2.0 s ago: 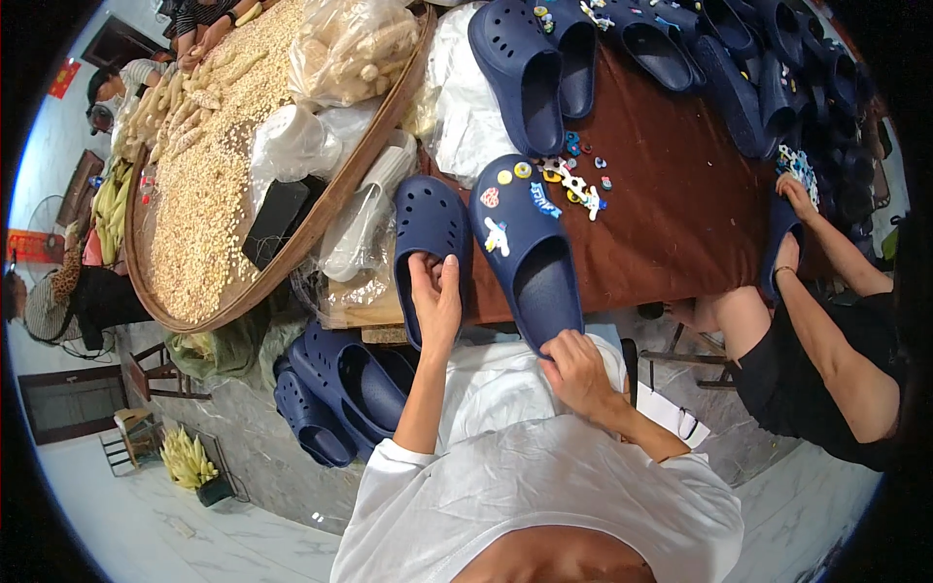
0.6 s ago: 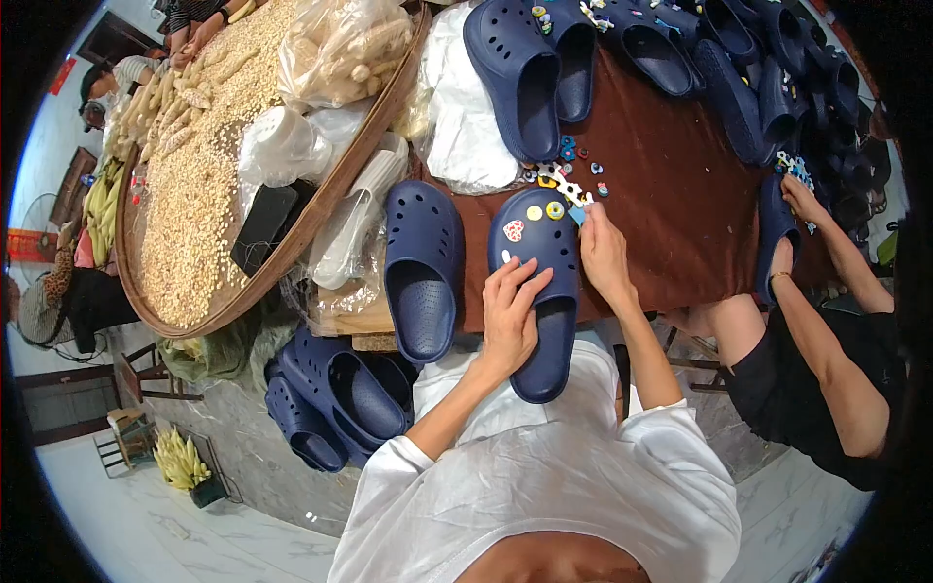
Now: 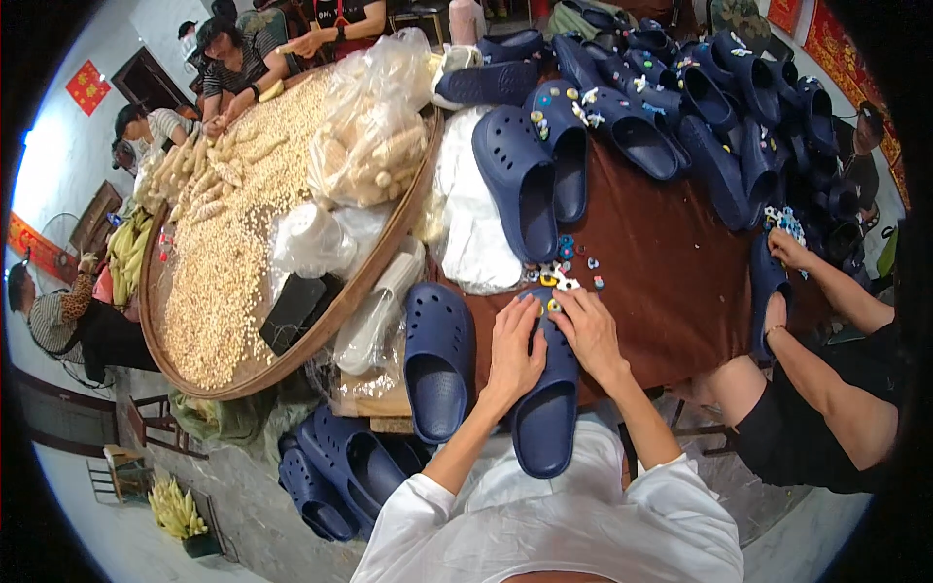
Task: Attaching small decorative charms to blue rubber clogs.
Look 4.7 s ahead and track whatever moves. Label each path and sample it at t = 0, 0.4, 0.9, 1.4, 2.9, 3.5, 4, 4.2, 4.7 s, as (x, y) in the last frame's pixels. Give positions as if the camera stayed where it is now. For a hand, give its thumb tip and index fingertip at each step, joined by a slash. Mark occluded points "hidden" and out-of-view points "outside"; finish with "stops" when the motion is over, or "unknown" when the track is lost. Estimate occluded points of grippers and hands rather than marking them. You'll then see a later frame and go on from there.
red and white heart charm: hidden hidden hidden hidden (521, 324) (524, 327) (558, 273) hidden hidden
left hand: (537, 332)/(536, 302) (543, 330)/(547, 297) (552, 311)/(546, 301) (541, 308)/(538, 299) (535, 346)/(506, 318) (532, 350)/(507, 322) (534, 352)/(503, 322) (535, 360)/(504, 331) (523, 361)/(516, 348)
right hand: (555, 317)/(559, 295) (551, 312)/(559, 302) (570, 291)/(579, 278) (559, 301)/(565, 285) (536, 320)/(534, 301) (523, 335)/(526, 319) (556, 273)/(562, 272) (569, 274)/(573, 269) (546, 365)/(543, 361)

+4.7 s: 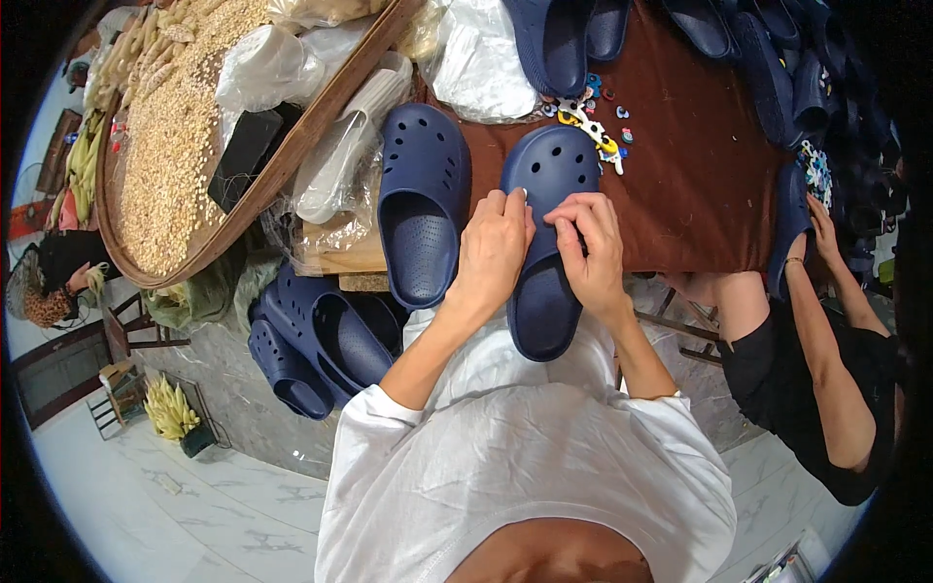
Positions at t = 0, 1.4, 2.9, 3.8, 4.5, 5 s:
navy clog with removable charms: (550, 242) (547, 238) (291, 364) stops
plain navy rubber clog: (423, 204) (423, 204) (423, 204) (519, 218) (517, 230) (515, 229)
plain navy rubber clog: (551, 22) (551, 22) (551, 22) (551, 22) outside outside
left hand: (527, 213)/(520, 196) (513, 257)/(521, 208) (300, 392)/(268, 377) (538, 288)/(527, 248) (539, 251)/(524, 227) (536, 228)/(534, 222)
right hand: (558, 223)/(555, 218) (600, 254)/(598, 231) (457, 232)/(480, 181) (564, 245)/(563, 224) (522, 76)/(579, 36) (548, 76)/(557, 57)

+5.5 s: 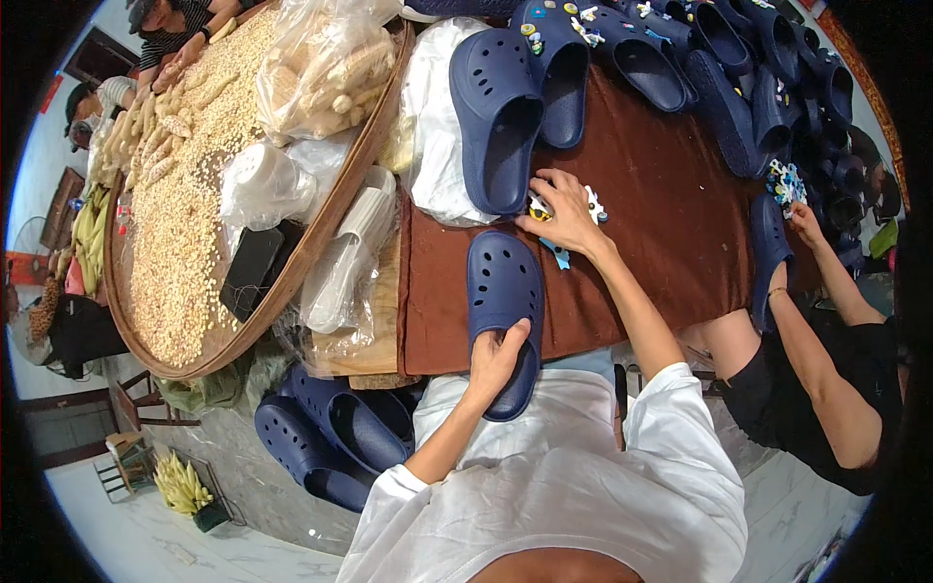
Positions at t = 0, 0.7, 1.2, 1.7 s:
right hand: (526, 215)/(532, 184) (509, 217)/(517, 187) (546, 215)/(547, 205) (523, 229)/(520, 204)

